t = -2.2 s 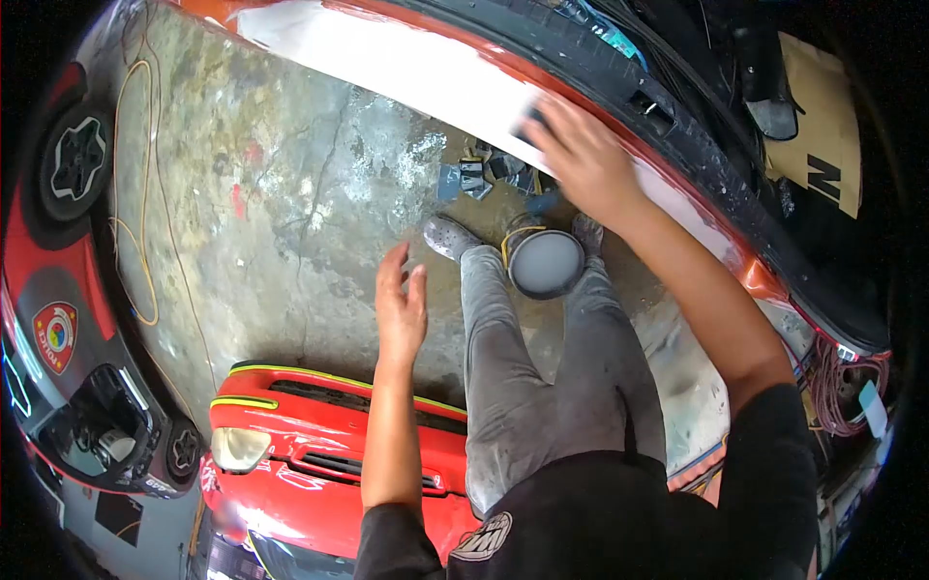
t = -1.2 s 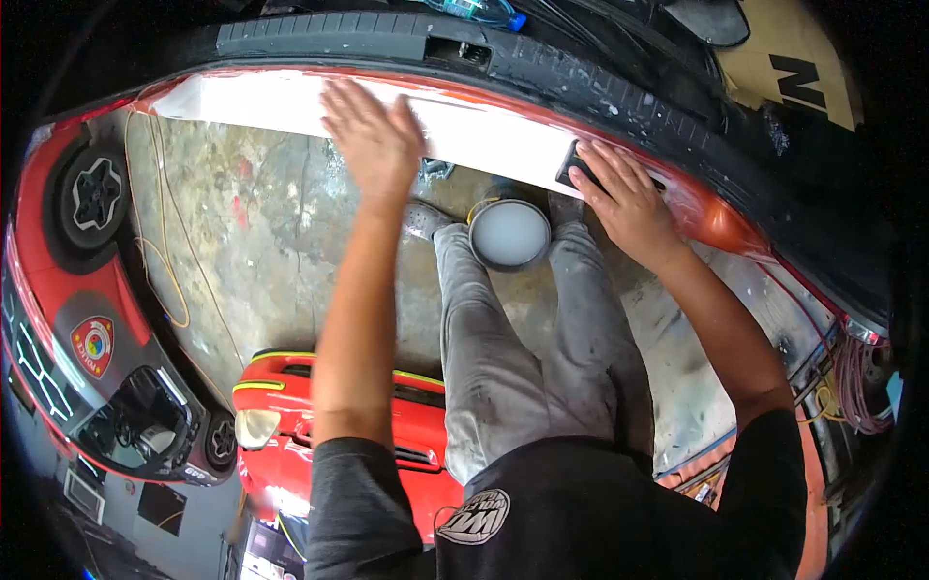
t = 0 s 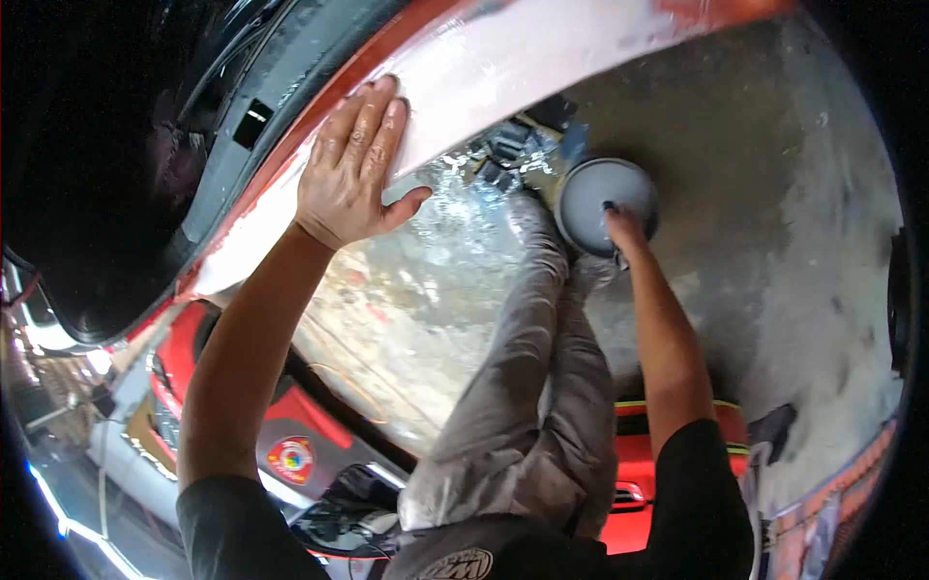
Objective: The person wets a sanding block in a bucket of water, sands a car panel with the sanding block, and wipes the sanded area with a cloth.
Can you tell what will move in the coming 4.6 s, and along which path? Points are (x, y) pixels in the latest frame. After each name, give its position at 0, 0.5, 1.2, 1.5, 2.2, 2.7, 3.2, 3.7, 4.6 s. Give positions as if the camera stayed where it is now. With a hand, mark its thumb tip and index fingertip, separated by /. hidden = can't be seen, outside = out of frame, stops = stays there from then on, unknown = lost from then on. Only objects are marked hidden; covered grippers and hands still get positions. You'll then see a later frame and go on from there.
black sanding block: (614, 232) (663, 297) (409, 79) (348, 135) (361, 114) (442, 55) (439, 48) (325, 132) (361, 113)
left hand: (428, 187)/(400, 97) (519, 182)/(448, 58) (317, 250)/(302, 188) (317, 248)/(307, 188) (313, 244)/(308, 191) (313, 242)/(309, 190) unknown
right hand: (604, 207)/(612, 212) (671, 263)/(666, 254) (403, 99)/(399, 49) (361, 144)/(350, 108) (370, 134)/(360, 96) (422, 75)/(428, 29) (414, 79)/(405, 35) (329, 150)/(320, 119) (343, 141)/(331, 111)

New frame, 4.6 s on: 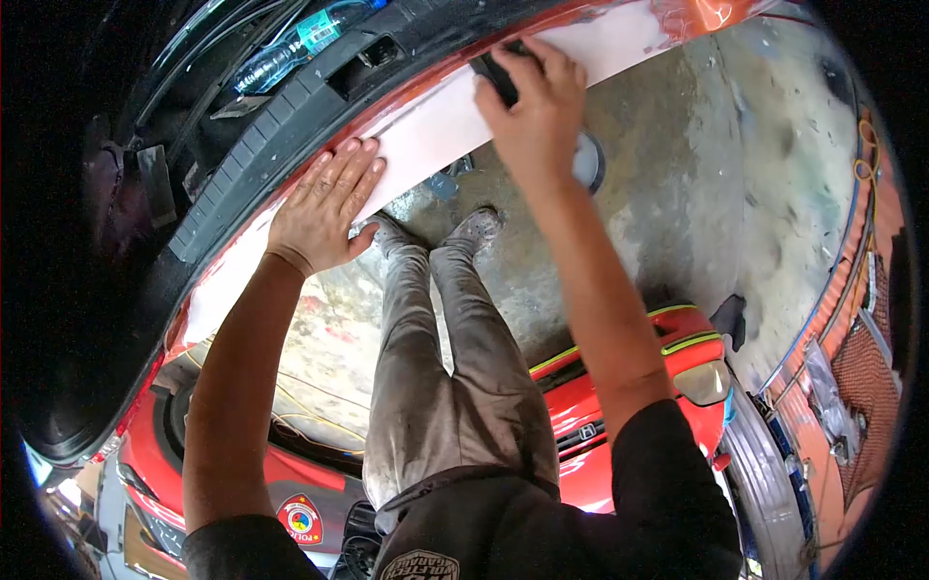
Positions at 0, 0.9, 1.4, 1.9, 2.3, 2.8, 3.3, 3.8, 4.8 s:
black sanding block: (499, 72) (433, 102) (405, 122) (405, 131) (330, 180) (356, 158) (400, 130) (378, 151) (378, 151)
left hand: (373, 222)/(379, 156) (373, 222)/(381, 156) (304, 266)/(298, 215) (294, 270)/(288, 225) stops
right hand: (463, 97)/(467, 66) (434, 123)/(429, 92) (405, 139)/(402, 110) (373, 154)/(379, 126) (319, 198)/(316, 174) (350, 179)/(350, 154) (392, 143)/(394, 111) (348, 175)/(353, 148) (348, 175)/(349, 150)

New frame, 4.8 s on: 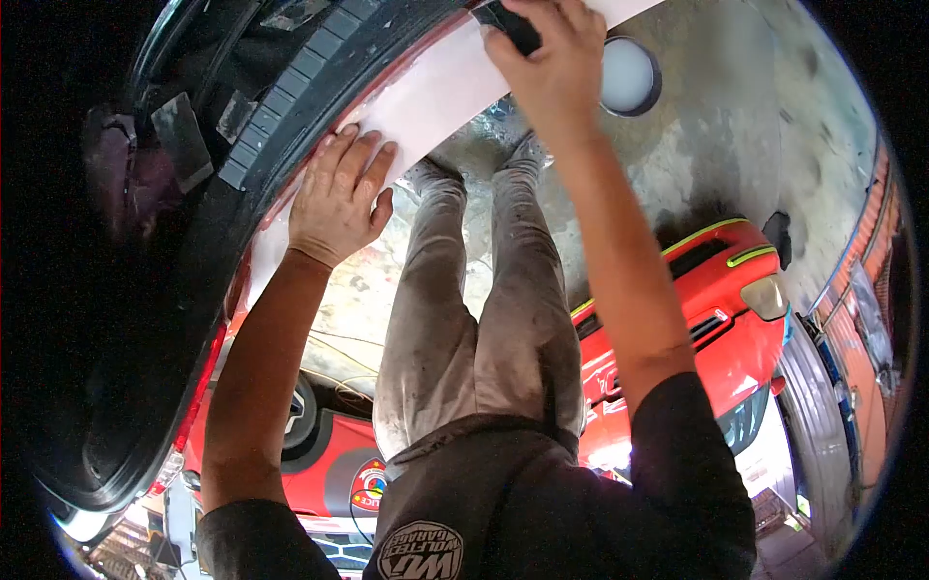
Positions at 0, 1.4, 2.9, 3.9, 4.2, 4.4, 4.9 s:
black sanding block: (511, 25) (468, 48) outside (730, 43) (640, 126) (627, 110) hidden
left hand: (384, 187)/(390, 144) (382, 186)/(394, 133) (385, 186)/(391, 132) (661, 36)/outside unknown
right hand: (471, 53)/(475, 23) (444, 71)/(445, 43) outside (715, 23)/(725, 16) (639, 93)/(637, 92) (617, 81)/(618, 83) (600, 68)/(592, 73)

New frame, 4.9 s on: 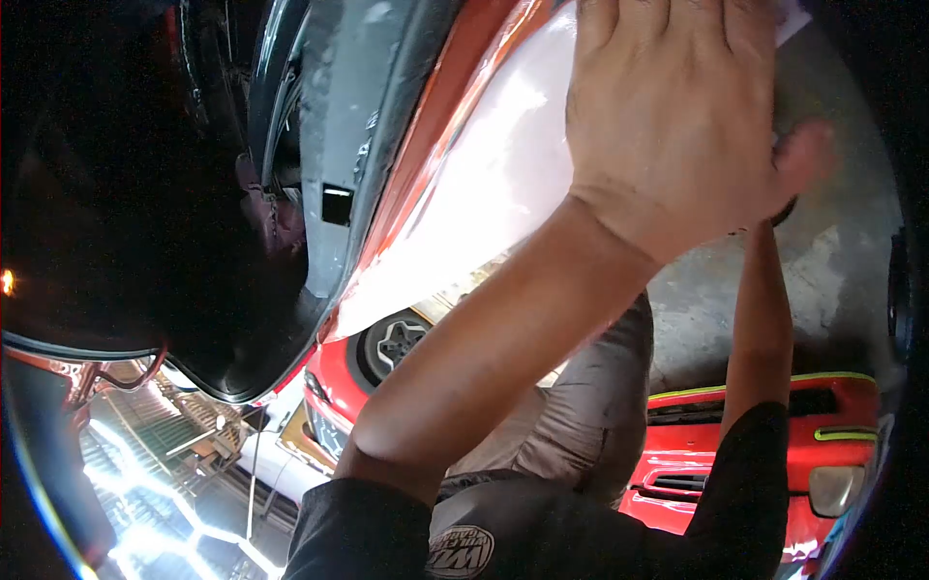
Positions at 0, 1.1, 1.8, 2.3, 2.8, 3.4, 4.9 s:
right hand: (728, 151)/(724, 153) (367, 300)/(357, 292) (366, 302)/(356, 296) (364, 308)/(351, 300) (365, 302)/(359, 296) (362, 307)/(353, 302) (368, 295)/(360, 289)

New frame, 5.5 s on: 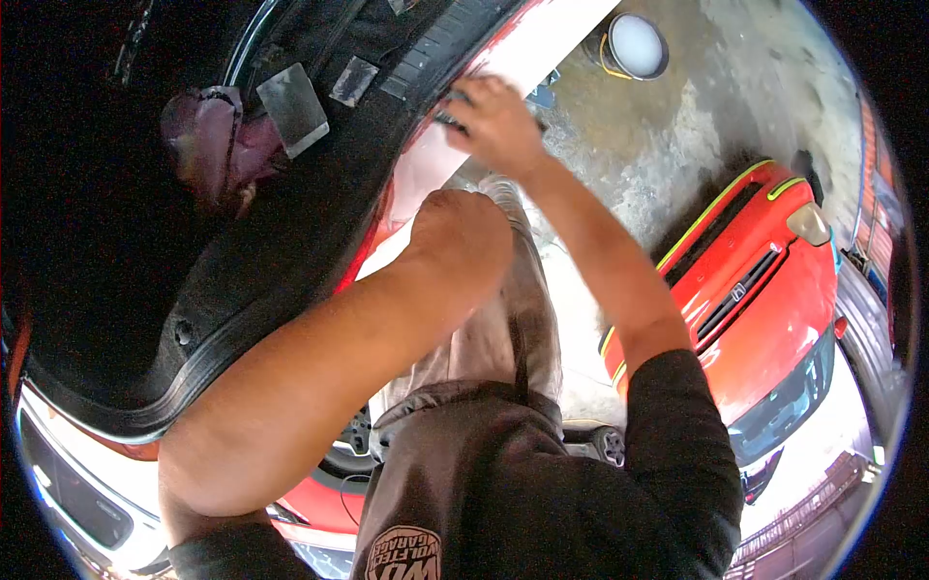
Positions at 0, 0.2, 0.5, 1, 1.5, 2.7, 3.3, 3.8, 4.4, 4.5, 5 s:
black sanding block: (454, 115) (494, 71) (492, 75) (427, 143) (471, 92) (547, 18) (545, 20) (513, 52) (536, 25) stops
left hand: (479, 239)/(467, 237) (482, 241)/(469, 239) (479, 246)/(467, 242) (510, 246)/(509, 235) (513, 241)/(510, 233) (506, 238)/(496, 236) (502, 238)/(495, 235) (505, 239)/(498, 235) (497, 244)/(494, 237) stops
right hand: (462, 121)/(457, 97) (483, 85)/(484, 65) (475, 97)/(478, 77) (429, 149)/(430, 132) (461, 109)/(463, 86) (539, 31)/(535, 11) (539, 27)/(539, 7) (520, 50)/(520, 31) (539, 28)/(540, 11) (541, 25)/(541, 9) (544, 20)/(545, 4)

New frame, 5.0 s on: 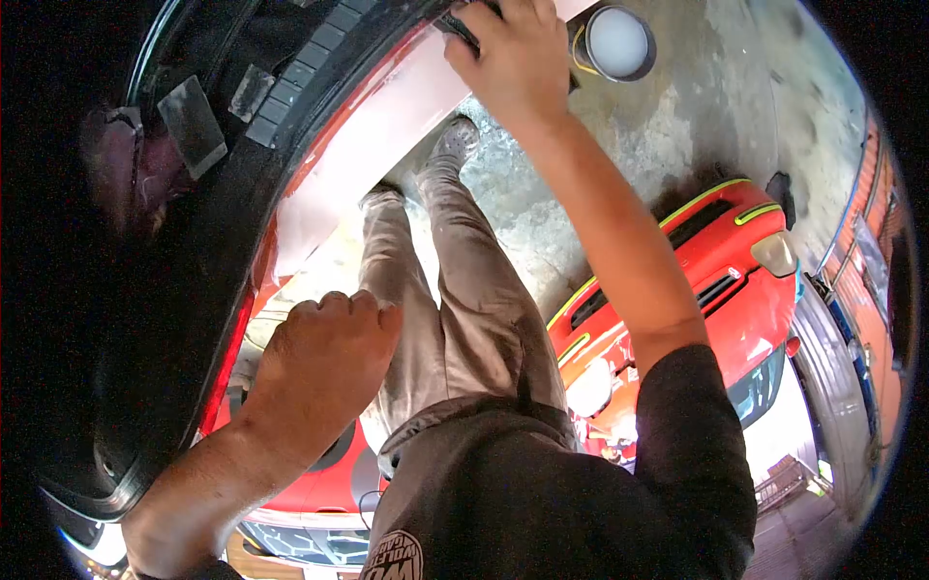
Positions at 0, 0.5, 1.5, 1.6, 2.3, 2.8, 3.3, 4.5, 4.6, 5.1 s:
black sanding block: (462, 28) (321, 172) (591, 185) (589, 194) (517, 368) (530, 368) (543, 368) hidden hidden (635, 49)
left hand: (366, 342)/(365, 334) (366, 339)/(366, 327) (643, 5)/outside (630, 13)/outside (389, 200)/(341, 157) (348, 298)/(321, 262) (404, 303)/(383, 259) (503, 81)/(469, 9) (502, 83)/(472, 12) (508, 65)/outside
right hand: (477, 17)/outside (323, 190)/(321, 167) (580, 189)/(598, 170) (579, 198)/(595, 180) (511, 348)/(518, 343) (500, 372)/(501, 365) (543, 348)/(550, 345) (594, 27)/(595, 25) (596, 29)/(599, 25) (638, 48)/(631, 42)

